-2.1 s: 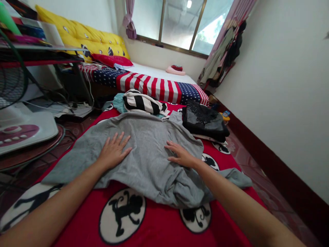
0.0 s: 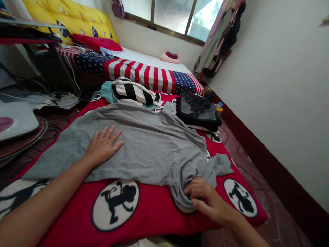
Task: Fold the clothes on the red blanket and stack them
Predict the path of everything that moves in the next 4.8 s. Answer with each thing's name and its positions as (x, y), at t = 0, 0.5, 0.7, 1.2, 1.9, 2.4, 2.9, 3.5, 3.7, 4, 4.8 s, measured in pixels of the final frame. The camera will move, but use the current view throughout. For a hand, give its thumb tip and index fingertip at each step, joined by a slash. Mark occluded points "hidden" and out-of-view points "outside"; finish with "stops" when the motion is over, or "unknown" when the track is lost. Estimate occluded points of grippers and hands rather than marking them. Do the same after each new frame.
gray long-sleeve shirt: (138, 144) (145, 146) (144, 147) (140, 148) (138, 157) (136, 160) (136, 162) (138, 156) stops
right hand: (194, 197)/(195, 205) (194, 175)/(193, 168) (196, 172)/(192, 166) (219, 170)/(215, 170) (161, 152)/(156, 146) (149, 149)/(145, 144) (150, 147)/(146, 144) (151, 147)/(146, 145) (151, 147)/(146, 144) (153, 145)/(149, 142) (187, 118)/(187, 116)

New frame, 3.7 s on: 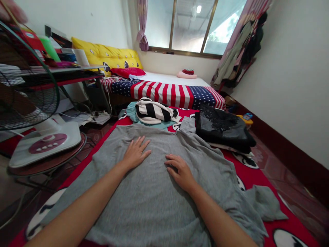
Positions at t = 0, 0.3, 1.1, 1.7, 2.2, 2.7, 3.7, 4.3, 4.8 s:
gray long-sleeve shirt: (154, 180) (154, 180) (157, 178) (161, 177) (158, 177) (159, 177) (157, 178) (158, 174) (152, 171)
left hand: (150, 151)/(150, 141) (150, 151)/(150, 141) (150, 151)/(150, 141) (151, 152)/(150, 141) (115, 160)/(115, 151) (107, 168)/(91, 158) (126, 135)/(125, 127) (123, 130)/(125, 124) (145, 151)/(145, 141)
right hand: (168, 168)/(164, 164) (171, 166)/(167, 162) (209, 136)/(208, 134) (175, 152)/(175, 142) stops

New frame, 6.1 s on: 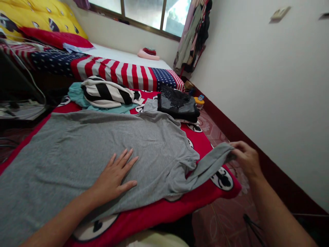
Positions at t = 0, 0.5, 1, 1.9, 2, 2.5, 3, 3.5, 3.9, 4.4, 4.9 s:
gray long-sleeve shirt: (115, 151) (112, 151) (113, 148) (115, 150) (114, 149) (114, 146) (119, 143) (120, 142) (119, 142) (116, 140) (115, 139)
left hand: (135, 182)/(138, 159) (136, 178)/(143, 168) (108, 209)/(115, 183) unknown
right hand: (230, 150)/(230, 149) (277, 110)/(256, 99) (174, 140)/(173, 135) (164, 151)/(167, 148) (164, 150)/(167, 148) (182, 128)/(183, 127) (175, 133)/(178, 132) (175, 133)/(178, 132) (175, 133)/(178, 131) (190, 132)/(191, 134) (195, 157)/(198, 161)

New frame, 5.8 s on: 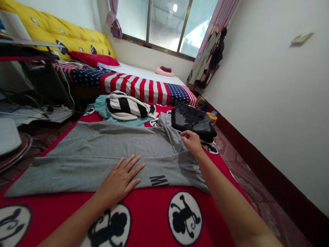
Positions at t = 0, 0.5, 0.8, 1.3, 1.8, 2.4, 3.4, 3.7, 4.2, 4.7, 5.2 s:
left hand: (139, 179)/(146, 165) (139, 179)/(146, 165) (140, 179)/(146, 165) (140, 179)/(146, 164) (140, 179)/(146, 164) (125, 168)/(142, 164) (110, 168)/(118, 154) (101, 168)/(102, 161) unknown
right hand: (184, 138)/(180, 136) (159, 125)/(162, 121) (173, 113)/(172, 115) (198, 102)/(195, 102) (209, 106)/(207, 106) unknown

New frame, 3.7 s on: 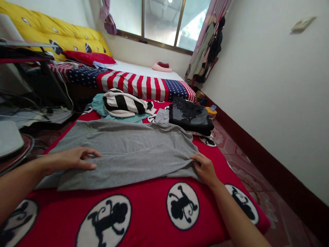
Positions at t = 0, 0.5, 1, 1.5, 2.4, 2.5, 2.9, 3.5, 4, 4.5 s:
right hand: (194, 161)/(189, 158) (186, 152)/(184, 155) (167, 144)/(167, 144) (143, 164)/(139, 152) (141, 165)/(141, 151) (141, 164)/(141, 151) (189, 158)/(187, 151) (197, 162)/(196, 158) (205, 164)/(199, 164) (189, 160)/(186, 153)

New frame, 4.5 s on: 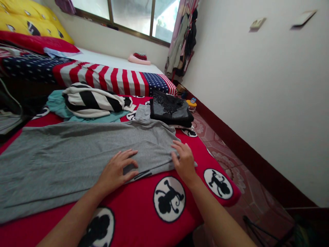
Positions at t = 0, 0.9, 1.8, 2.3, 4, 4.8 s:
gray long-sleeve shirt: (103, 152) (103, 154) (100, 156) (100, 156) hidden (109, 164)
left hand: (138, 172)/(137, 167) (126, 182)/(136, 170) (126, 170)/(129, 165) (125, 165)/(127, 151) (118, 162)/(121, 152) (103, 159)/(108, 150)
right hand: (173, 154)/(169, 147) (182, 168)/(184, 160) (180, 161)/(174, 160) (153, 135)/(149, 133) unknown

